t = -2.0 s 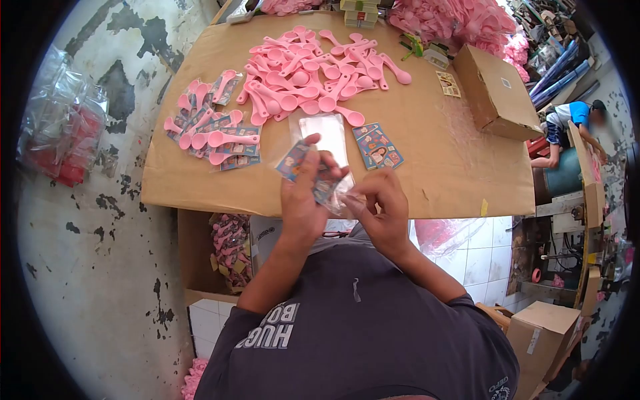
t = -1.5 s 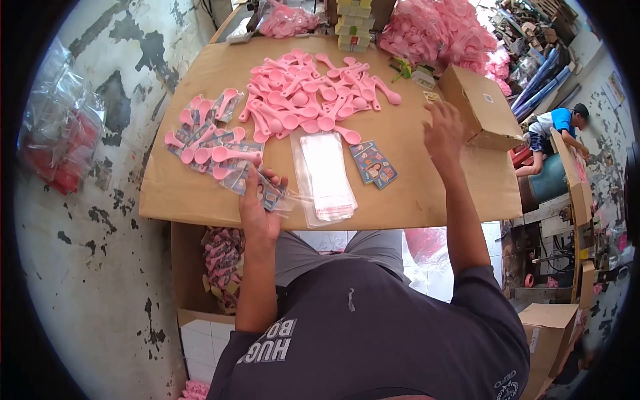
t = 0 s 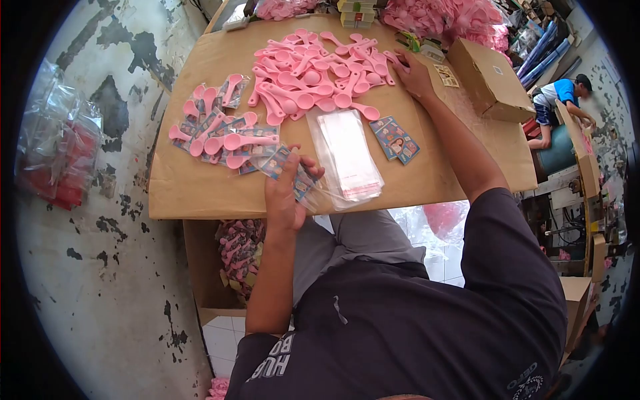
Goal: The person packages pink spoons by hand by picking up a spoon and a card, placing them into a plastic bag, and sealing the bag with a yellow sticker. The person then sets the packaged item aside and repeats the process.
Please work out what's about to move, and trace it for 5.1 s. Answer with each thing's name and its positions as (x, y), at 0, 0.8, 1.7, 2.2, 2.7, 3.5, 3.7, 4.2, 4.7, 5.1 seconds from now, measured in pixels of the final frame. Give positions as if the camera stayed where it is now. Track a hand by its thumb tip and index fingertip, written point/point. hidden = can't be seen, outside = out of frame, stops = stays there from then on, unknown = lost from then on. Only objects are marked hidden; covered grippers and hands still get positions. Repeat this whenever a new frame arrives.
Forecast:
blue illustrated card with yellow back: (287, 171) (291, 171) (292, 177) (293, 176) (292, 177) (294, 171) (294, 173) (285, 162) (314, 145) (348, 161)
clear plastic bag: (297, 177) (300, 180) (302, 184) (302, 183) (301, 183) (301, 179) (301, 180) (293, 166) (325, 148) (352, 164)
pink plastic spoon: (394, 60) (394, 60) (393, 64) (395, 60) (417, 59) (435, 104) (425, 91) (421, 97) (349, 157) (340, 154)
left hand: (291, 151)/(296, 143) (286, 153)/(293, 143) (288, 155)/(293, 143) (288, 157)/(293, 145) (295, 157)/(299, 146) (299, 158)/(303, 146) (297, 158)/(301, 147) (267, 145)/(276, 128) (293, 134)/(304, 107) (334, 140)/(348, 122)
right hand: (394, 61)/(396, 47) (395, 63)/(394, 48) (391, 65)/(394, 53) (392, 62)/(395, 53) (417, 47)/(414, 40) (441, 82)/(437, 81) (444, 90)/(445, 89) (449, 109)/(449, 106) (393, 160)/(390, 152) (374, 178)/(388, 154)

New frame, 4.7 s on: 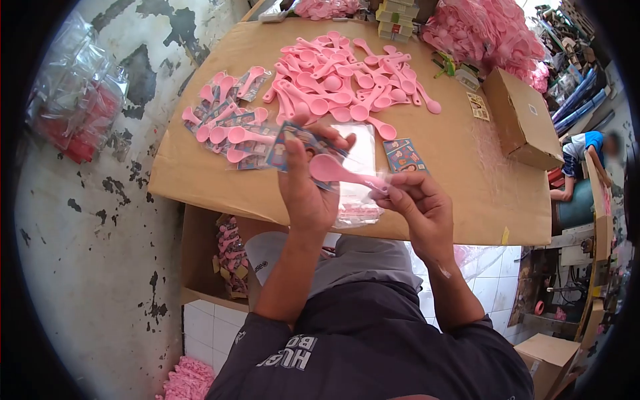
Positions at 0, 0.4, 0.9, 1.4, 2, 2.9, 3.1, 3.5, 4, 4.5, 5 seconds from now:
blue illustrated card with yellow back: (305, 155) (342, 177) (331, 170) (317, 175) (377, 185) (364, 214) (363, 219) (362, 220) (362, 219) (347, 200) (360, 199)
clear plastic bag: (318, 161) (347, 182) (336, 177) (323, 182) (375, 187) (367, 206) (366, 211) (364, 212) (367, 215) (347, 200) (360, 198)
pink plastic spoon: (345, 175) (334, 169) (320, 162) (310, 167) hidden hidden hidden hidden hidden hidden (359, 195)
left hand: (282, 139)/(304, 112) (329, 154)/(352, 137) (314, 139)/(342, 126) (303, 145)/(334, 132) (326, 160)/(351, 140) (370, 197)/(367, 159) (369, 201)/(367, 160) (368, 206)/(369, 164) (367, 202)/(364, 167) (337, 177)/(344, 167) (342, 180)/(345, 165)
right hand: (393, 188)/(393, 179) (370, 203)/(391, 181) (406, 199)/(420, 160) (476, 129)/(476, 121) (376, 188)/(379, 149) (386, 166)/(386, 151) (386, 170)/(385, 155) (387, 174)/(386, 159) (432, 147)/(437, 137) (416, 171)/(410, 170) (382, 175)/(378, 170)

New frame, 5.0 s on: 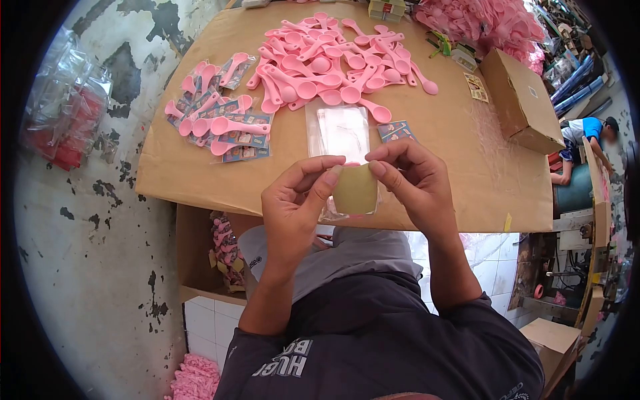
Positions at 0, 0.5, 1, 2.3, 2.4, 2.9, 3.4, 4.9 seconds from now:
blue illustrated card with yellow back: (354, 189) (362, 209) (366, 208) (221, 100) stops
clear plastic bag: (354, 187) (362, 206) (366, 207) (218, 100) stops
pink plastic spoon: (353, 185) (363, 213) (367, 213) (215, 98) stops
clear plastic bag: hidden hidden (339, 152) (331, 170) (326, 168) (298, 178) (274, 155) (295, 147)
blue illustrated card with yellow back: (398, 135) (398, 135) (398, 135) (398, 135) (398, 135) (400, 146) (413, 138) (369, 164)
stack of blue illustrated cards: (396, 134) (396, 134) (396, 134) (396, 134) (396, 134) (396, 134) (403, 147) (401, 141)
left hand: (333, 170)/(336, 153) (327, 192)/(333, 181) (339, 197)/(331, 161) (294, 167)/(302, 174) (298, 168)/(309, 180) (299, 169)/(312, 158) (288, 154)/(290, 142) (301, 138)/(292, 120)
right hand: (378, 163)/(373, 157) (392, 179)/(382, 185) (385, 193)/(392, 151) (347, 177)/(347, 167) (351, 172)/(351, 164) (404, 161)/(418, 150) (432, 144)/(438, 146) (389, 168)/(386, 162)

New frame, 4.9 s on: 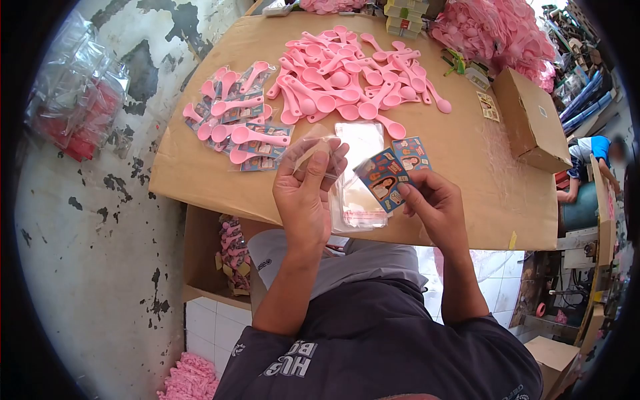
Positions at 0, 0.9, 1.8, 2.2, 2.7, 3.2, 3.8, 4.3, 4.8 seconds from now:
clear plastic bag: (315, 160) (342, 159) (364, 172) (359, 165) (361, 195) (314, 187) (299, 195) (281, 197) (272, 176)
blue illustrated card with yellow back: (384, 180) (396, 174) (374, 171) (373, 176) (353, 190) (305, 179) (288, 189) (273, 193) (262, 174)
pink plastic spoon: hidden hidden hidden hidden hidden hidden (412, 70) (419, 64) (370, 189)
left hand: (321, 151)/(313, 133) (359, 158)/(341, 130) (369, 169)/(356, 144) (370, 172)/(350, 131) (361, 169)/(349, 122) (294, 152)/(302, 133) (279, 167)/(287, 149) (261, 175)/(268, 154) (229, 165)/(242, 130)
right hand: (403, 185)/(399, 179) (415, 178)/(410, 176) (404, 174)/(406, 169) (394, 181)/(386, 175) (372, 196)/(382, 194) (371, 210)/(377, 204) (412, 62)/(412, 52) (430, 47)/(432, 39) (406, 184)/(408, 181)

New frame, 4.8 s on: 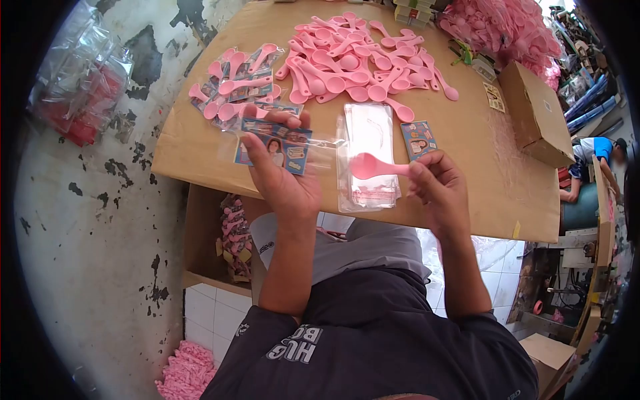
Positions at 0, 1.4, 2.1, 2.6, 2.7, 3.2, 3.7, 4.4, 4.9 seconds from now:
clear plastic bag: (284, 148) (349, 170) (381, 181) (374, 195) (377, 196) (387, 205) (373, 205) (388, 209) (367, 195)
blue illustrated card with yellow back: (274, 146) (342, 159) (381, 185) (372, 203) (375, 204) (382, 212) (369, 213) (384, 218) (367, 195)
pink plastic spoon: (380, 168) (331, 150) (348, 191) (361, 221) hidden hidden hidden hidden hidden
left hand: (240, 136)/(254, 103) (325, 126)/(357, 114) (384, 157)/(387, 138) (383, 174)/(376, 136) (384, 179)/(379, 139) (396, 192)/(395, 149) (379, 188)/(369, 146) (399, 198)/(399, 156) (368, 170)/(369, 159)
right hand: (416, 163)/(418, 161) (398, 170)/(391, 147) (392, 175)/(403, 133) (396, 152)/(399, 132) (397, 152)/(399, 132) (415, 154)/(417, 144) (413, 154)/(417, 137) (418, 149)/(421, 145) (457, 147)/(447, 129)

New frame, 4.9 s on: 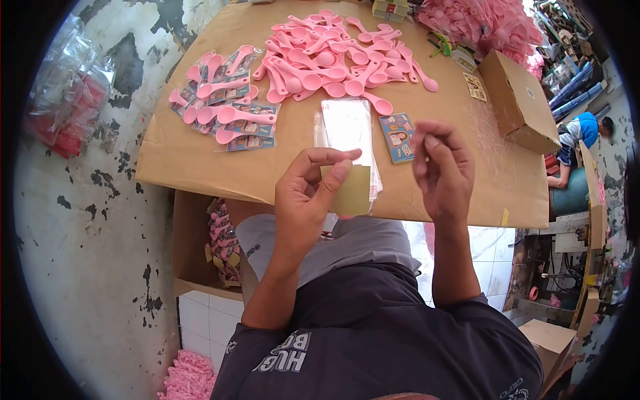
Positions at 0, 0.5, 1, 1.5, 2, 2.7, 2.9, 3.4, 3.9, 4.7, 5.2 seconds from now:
clear plastic bag: (347, 190) (358, 181) (361, 189) (362, 190) (335, 166) (249, 120) stops
blue illustrated card with yellow back: (347, 190) (358, 183) (360, 193) (362, 192) (335, 165) (253, 120) stops
pink plastic spoon: hidden (356, 180) (359, 196) (362, 199) (314, 164) (246, 117) stops
left hand: (344, 163)/(346, 153) (349, 162)/(349, 149) (343, 170)/(343, 155) (339, 172)/(335, 156) (322, 170)/(325, 149) (282, 144)/(288, 112) (315, 156)/(319, 131) (349, 179)/(347, 157) (344, 178)/(347, 157) (336, 161)/(335, 143) (335, 159)/(331, 133)
right hand: (436, 135)/(424, 119) (387, 156)/(382, 151) (392, 158)/(384, 157) (380, 166)/(380, 162) (400, 154)/(400, 140) (483, 111)/(491, 109) (455, 127)/(456, 115) (367, 168)/(365, 151) (472, 173)/(476, 164) (450, 215)/(448, 212) (358, 218)/(357, 217)

